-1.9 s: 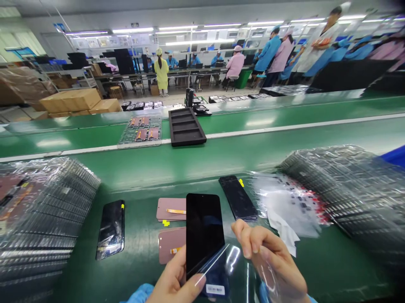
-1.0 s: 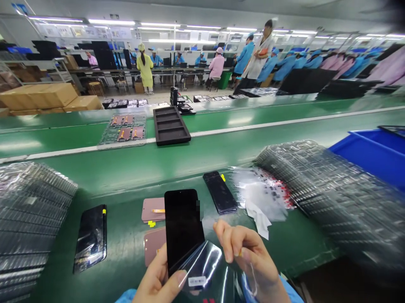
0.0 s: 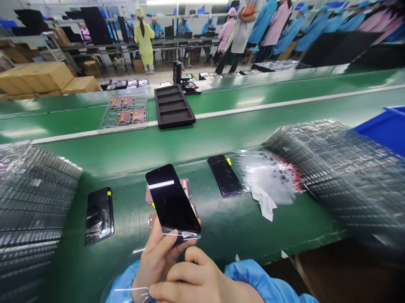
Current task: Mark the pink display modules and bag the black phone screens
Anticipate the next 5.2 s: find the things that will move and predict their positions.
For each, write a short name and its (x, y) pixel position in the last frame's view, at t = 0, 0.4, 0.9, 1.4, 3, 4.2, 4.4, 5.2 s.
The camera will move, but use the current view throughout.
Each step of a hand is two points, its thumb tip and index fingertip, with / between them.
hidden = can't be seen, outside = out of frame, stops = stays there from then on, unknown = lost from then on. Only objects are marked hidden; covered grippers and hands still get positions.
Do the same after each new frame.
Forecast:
black phone screen with clear film: (173, 202) (166, 214) (87, 222) (95, 211) (93, 219) stops
black phone screen with clear film: (225, 176) (225, 176) (225, 176) (227, 174) (178, 213) (185, 231) (185, 232) (185, 225)
left hand: (181, 229)/(168, 203) (158, 219)/(161, 205) (82, 222)/(77, 213) (113, 217)/(105, 205) unknown
right hand: outside/(150, 302) (209, 226)/(208, 204) (232, 183)/(244, 189) (240, 176)/(242, 181) (180, 268)/(179, 276) (229, 220)/(228, 230) (228, 221)/(227, 231) (185, 214)/(189, 225)

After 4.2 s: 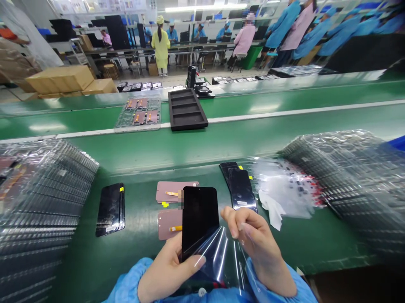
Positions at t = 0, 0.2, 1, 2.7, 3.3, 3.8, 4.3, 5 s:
black phone screen with clear film: (200, 229) (200, 230) (199, 223) (107, 208) (108, 210) stops
black phone screen with clear film: (242, 190) (242, 190) (242, 190) (242, 190) (239, 192) (235, 194) (193, 226) (185, 211)
left hand: (207, 255)/(209, 237) (207, 257)/(209, 237) (194, 226)/(201, 218) (101, 211)/(96, 201) unknown
right hand: (244, 224)/(241, 235) (243, 225)/(241, 236) (201, 213)/(204, 224) unknown

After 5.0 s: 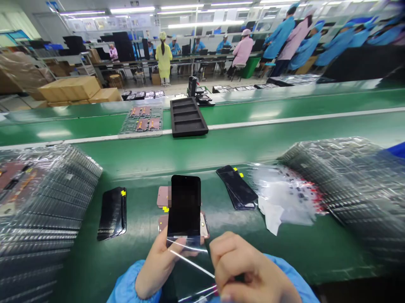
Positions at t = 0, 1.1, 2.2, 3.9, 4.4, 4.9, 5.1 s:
black phone screen with clear film: (185, 210) (192, 223) (206, 227) (108, 212) (115, 209) stops
black phone screen with clear film: (239, 187) (239, 187) (239, 187) (239, 187) (241, 178) (199, 220) (202, 230)
left hand: (187, 235)/(192, 226) (193, 254)/(197, 235) (196, 237)/(204, 233) (105, 218)/(99, 209) (135, 211)/(132, 204) (195, 230)/(199, 217) (200, 238)/(205, 227)
right hand: (222, 301)/outside (235, 227)/(230, 234) (212, 221)/(217, 236) (240, 190)/(250, 191) (248, 179)/(245, 187) (210, 208)/(208, 202) (215, 199)/(213, 207)

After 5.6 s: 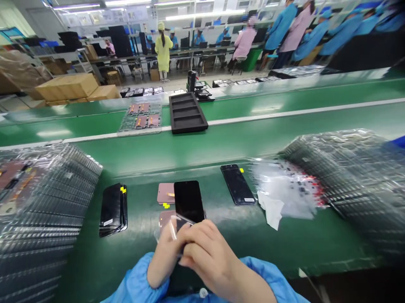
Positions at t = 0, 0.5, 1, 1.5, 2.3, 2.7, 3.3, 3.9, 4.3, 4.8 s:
black phone screen with clear film: (190, 212) (195, 226) (196, 225) (203, 231) (203, 235) (116, 206) (111, 213) (114, 207) (91, 210) (133, 224)
left hand: (192, 226)/(193, 227) (195, 242)/(202, 232) (193, 242)/(200, 225) (197, 232)/(206, 223) (196, 232)/(205, 231) (114, 210)/(114, 198) (108, 213)/(97, 208) (121, 211)/(103, 197) (101, 205)/(88, 197) (123, 223)/(139, 208)
right hand: (184, 257)/(186, 261) (244, 246)/(238, 251) (243, 251)/(239, 255) (210, 217)/(207, 216) (199, 194)/(199, 191) (227, 191)/(228, 190) (230, 192)/(230, 191) (229, 197)/(228, 197) (231, 199)/(228, 198) (222, 204)/(219, 204)

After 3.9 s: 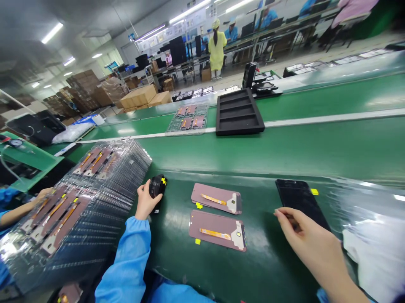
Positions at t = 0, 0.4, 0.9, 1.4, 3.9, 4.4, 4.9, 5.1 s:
black phone screen with clear film: (156, 189) (141, 187) (167, 205) (217, 235) hidden hidden hidden hidden
black phone screen with clear film: (302, 206) (302, 206) (302, 206) (302, 206) (302, 206) (302, 206) (302, 206) (300, 197)
left hand: (160, 194)/(150, 180) (148, 185)/(140, 177) (160, 201)/(173, 195) (219, 259)/(214, 224) unknown
right hand: (278, 215)/(278, 215) (280, 217)/(277, 216) (263, 218)/(261, 218) (227, 243)/(225, 192) unknown

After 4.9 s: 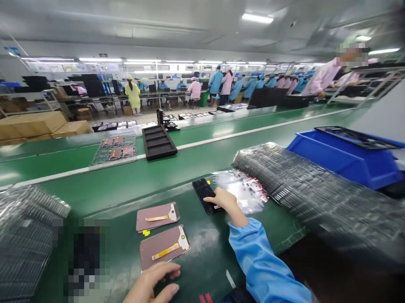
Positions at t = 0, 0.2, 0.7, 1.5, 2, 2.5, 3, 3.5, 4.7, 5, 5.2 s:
black phone screen with clear film: (206, 194) (208, 193) (176, 224) (167, 219) (175, 230) (176, 232) (176, 235) (184, 239) (173, 247) (150, 261) (81, 248)
left hand: (176, 280)/(181, 267) (179, 261)/(183, 254) (179, 237)/(179, 227) (171, 237)/(172, 229) (179, 253)/(182, 243) (179, 258)/(179, 244) (178, 253)/(175, 231) (177, 247)/(178, 232) (163, 253)/(169, 236) (135, 252)/(158, 243) (89, 251)/(72, 241)
right hand: (206, 198)/(214, 197) (211, 191)/(215, 192) (184, 218)/(183, 213) (187, 260)/(187, 270) (212, 230)/(212, 238) (213, 231)/(212, 239) (207, 229)/(206, 235) (169, 214)/(175, 219) (176, 220)/(178, 203) (174, 228)/(173, 211) (191, 223)/(190, 210)

